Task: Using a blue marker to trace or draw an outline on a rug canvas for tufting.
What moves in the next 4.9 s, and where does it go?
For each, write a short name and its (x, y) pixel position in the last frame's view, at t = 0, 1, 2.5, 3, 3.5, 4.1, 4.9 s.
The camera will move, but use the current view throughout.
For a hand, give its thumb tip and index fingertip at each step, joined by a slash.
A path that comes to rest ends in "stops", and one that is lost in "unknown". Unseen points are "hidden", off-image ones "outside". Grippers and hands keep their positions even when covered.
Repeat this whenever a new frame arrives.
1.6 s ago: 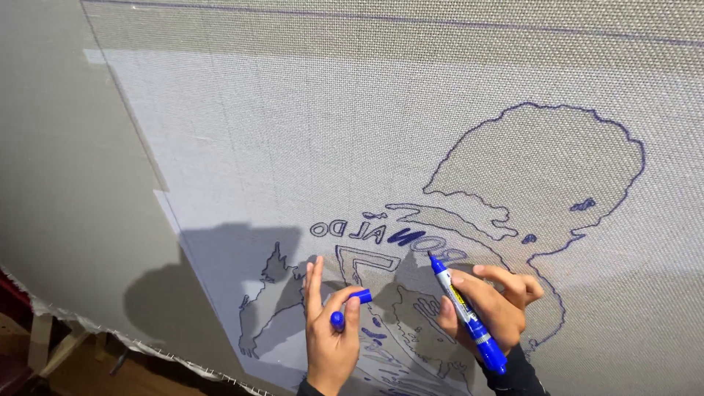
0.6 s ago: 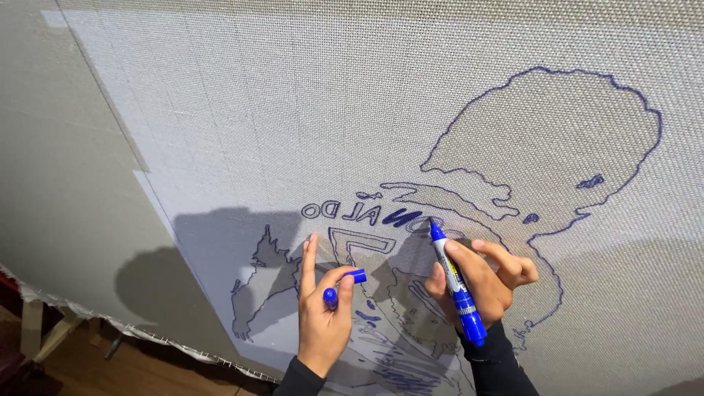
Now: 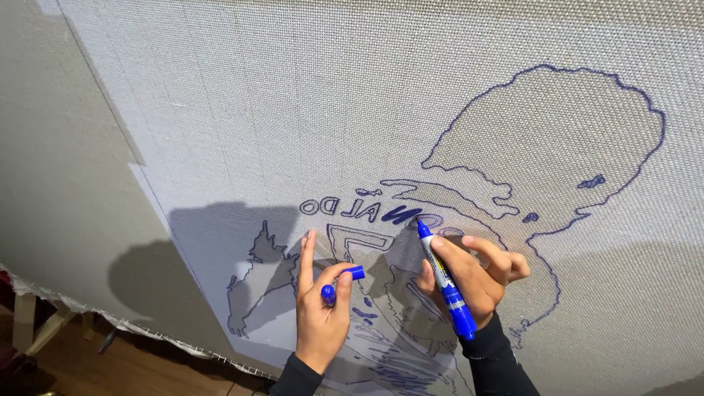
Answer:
blue marker: (445, 279) (438, 286) (454, 289) (464, 288) (468, 285) (465, 280) (448, 277)
right hand: (423, 258)/(435, 243) (415, 267)/(424, 252) (431, 268)/(438, 254) (438, 266)/(450, 251) (443, 263)/(458, 248) (440, 258)/(456, 241) (420, 258)/(437, 240)

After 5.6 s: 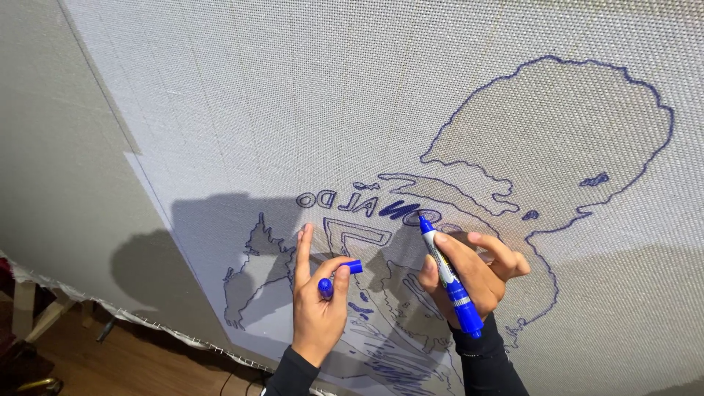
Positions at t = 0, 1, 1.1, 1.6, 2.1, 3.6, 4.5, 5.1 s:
blue marker: (450, 276) (454, 284) (454, 284) (450, 279) (444, 282) (463, 284) stops
right hand: (421, 255)/(437, 238) (431, 262)/(446, 246) (431, 261)/(444, 246) (423, 257)/(439, 242) (414, 262)/(428, 243) (439, 262)/(450, 246) (432, 261)/(445, 245) (436, 259)/(451, 242)

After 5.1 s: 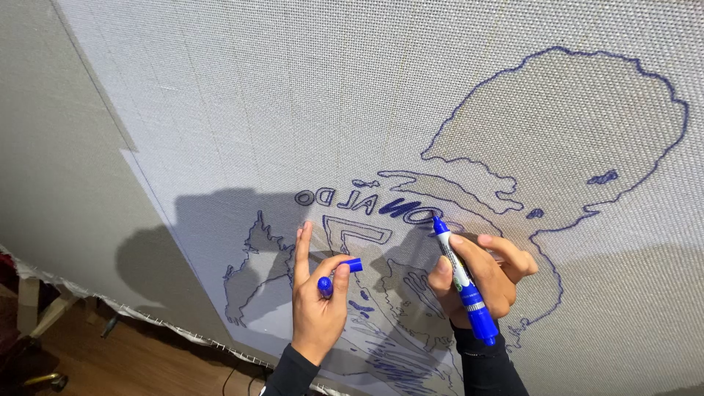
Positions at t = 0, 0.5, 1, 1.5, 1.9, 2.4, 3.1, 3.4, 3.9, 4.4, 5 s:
blue marker: (464, 280) (467, 285) (457, 301) (466, 298) (468, 303) (467, 307) (456, 306) (460, 304) (460, 304) (458, 300) (452, 298)
blue marker caps: (340, 273) (339, 272) (339, 272) (355, 285) (355, 286) stops
left hand: (347, 268)/(351, 262) (347, 267)/(351, 261) (346, 267)/(351, 261) (362, 279)/(363, 269) (363, 282)/(365, 272) (365, 282)/(368, 274) stops
right hand: (439, 257)/(454, 240) (441, 260)/(456, 245) (433, 281)/(445, 265) (441, 277)/(461, 264) (441, 280)/(458, 265) (442, 285)/(457, 269) (432, 280)/(445, 267) (435, 277)/(451, 267) (433, 276)/(449, 264) (431, 275)/(447, 262) (424, 276)/(441, 260)

